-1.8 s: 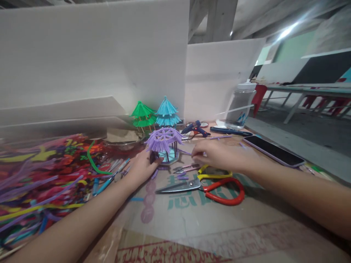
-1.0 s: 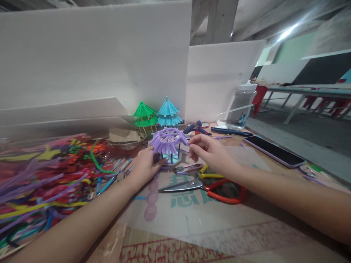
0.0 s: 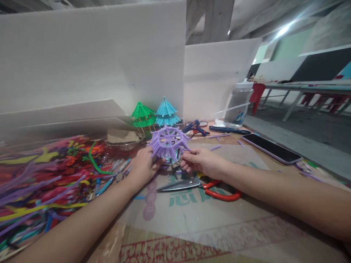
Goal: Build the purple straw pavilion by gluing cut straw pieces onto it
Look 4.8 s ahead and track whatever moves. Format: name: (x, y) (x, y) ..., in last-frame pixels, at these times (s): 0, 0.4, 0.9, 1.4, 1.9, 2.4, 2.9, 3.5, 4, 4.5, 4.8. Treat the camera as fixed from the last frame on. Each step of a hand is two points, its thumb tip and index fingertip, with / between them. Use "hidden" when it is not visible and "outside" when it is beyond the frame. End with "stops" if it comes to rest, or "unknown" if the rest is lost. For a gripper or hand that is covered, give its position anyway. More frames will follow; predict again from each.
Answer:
right hand: (179, 156)/(182, 159) (179, 154)/(182, 156) (179, 152)/(182, 155) (180, 149)/(185, 156) (192, 149)/(186, 148) (189, 152)/(181, 146) (188, 152)/(181, 143) (186, 152)/(181, 144) (186, 156)/(181, 145) (185, 158)/(179, 145) (186, 158)/(180, 149)

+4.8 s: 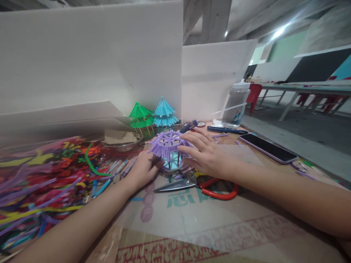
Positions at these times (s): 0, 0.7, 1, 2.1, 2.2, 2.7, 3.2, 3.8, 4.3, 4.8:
blue hot glue gun: (190, 126) (190, 126) (190, 126) (190, 126) (190, 126) (189, 128) (198, 122) (192, 144) (188, 154) (186, 157)
left hand: (163, 160)/(161, 158) (164, 161)/(164, 156) (164, 162)/(165, 151) (158, 156)/(156, 155) stops
right hand: (184, 158)/(178, 149) (183, 158)/(183, 152) (186, 153)/(181, 151) (202, 137)/(199, 129) (202, 137)/(198, 128) (193, 133)/(194, 131) (196, 128)/(196, 131) (191, 150)/(196, 151) (189, 159)/(196, 155) (191, 162)/(194, 153)

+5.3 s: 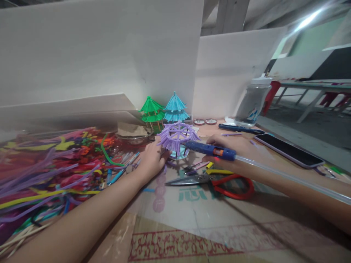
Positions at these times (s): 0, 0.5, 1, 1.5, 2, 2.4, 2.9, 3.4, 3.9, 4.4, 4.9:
purple straw pavilion: (178, 140) (178, 139) (178, 140) (178, 140) (179, 140) (176, 143) (176, 143) (176, 143) (172, 142) (171, 135) (168, 134)
blue hot glue gun: (211, 150) (211, 152) (212, 151) (211, 153) (213, 151) (218, 129) (216, 123) (208, 123) (201, 123) (205, 124) (205, 124)
left hand: (168, 152)/(166, 148) (168, 152)/(166, 151) (169, 152)/(170, 147) (169, 152)/(170, 143) (168, 152)/(170, 145) (168, 153)/(166, 156) (169, 152)/(167, 154) (168, 153)/(165, 157) (168, 151)/(163, 155) (167, 147)/(163, 144) (166, 145)/(163, 142)
right hand: (206, 156)/(209, 149) (208, 157)/(208, 151) (207, 155)/(209, 150) (207, 158)/(207, 151) (209, 156)/(207, 149) (211, 135)/(210, 144) (212, 129)/(213, 129) unknown

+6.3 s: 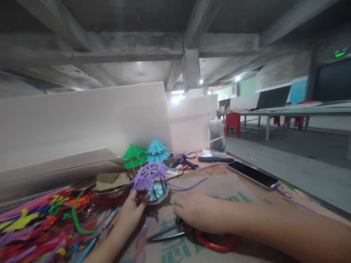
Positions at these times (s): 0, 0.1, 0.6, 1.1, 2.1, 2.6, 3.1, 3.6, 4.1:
purple straw pavilion: (151, 181) (152, 182) (156, 184) (156, 185) (160, 185) stops
short purple straw piece: hidden hidden hidden (167, 217) (168, 190) (168, 191) (168, 192) (168, 193) hidden
left hand: (149, 195)/(146, 189) (149, 196)/(147, 191) (152, 197)/(149, 195) (153, 199)/(149, 199) (156, 201)/(153, 188) (157, 203)/(153, 192) stops
right hand: (182, 217)/(180, 218) (179, 215)/(176, 215) (175, 216)/(165, 222) (170, 221)/(168, 222) (168, 193)/(171, 200) (171, 190)/(174, 200) (171, 194)/(173, 203) (170, 195)/(177, 206) (171, 195)/(165, 185)

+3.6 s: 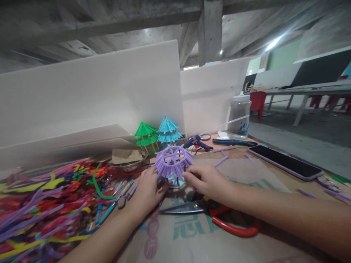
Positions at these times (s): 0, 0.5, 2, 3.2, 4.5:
left hand: (169, 180)/(167, 171) (169, 181)/(166, 171) (168, 179)/(165, 172) (165, 177)/(166, 177) (162, 177)/(161, 176)
right hand: (183, 174)/(191, 185) (185, 175)/(179, 164) (187, 200)/(191, 201) (188, 198)/(193, 201) (187, 195)/(188, 197)

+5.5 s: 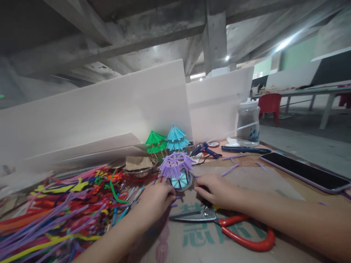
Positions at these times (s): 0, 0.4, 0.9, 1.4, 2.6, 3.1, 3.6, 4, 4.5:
blue hot glue gun: (205, 150) (205, 150) (205, 150) (205, 150) (205, 150) (205, 150) (204, 150) (208, 143) hidden
short purple straw piece: (178, 197) (189, 195) (190, 193) (191, 197) stops
left hand: (172, 196)/(176, 200) (187, 201)/(190, 203) (183, 195)/(186, 196) (167, 186)/(166, 186) (172, 185)/(172, 183) (173, 184)/(171, 175) (172, 186)/(173, 179) (173, 186)/(175, 173) (173, 186)/(173, 178)
right hand: (196, 188)/(199, 194) (194, 199)/(193, 200) (195, 194)/(195, 196) (195, 194)/(196, 195) (215, 151)/(219, 149) (213, 157)/(213, 149) (206, 156)/(207, 153) (202, 150)/(202, 150) unknown

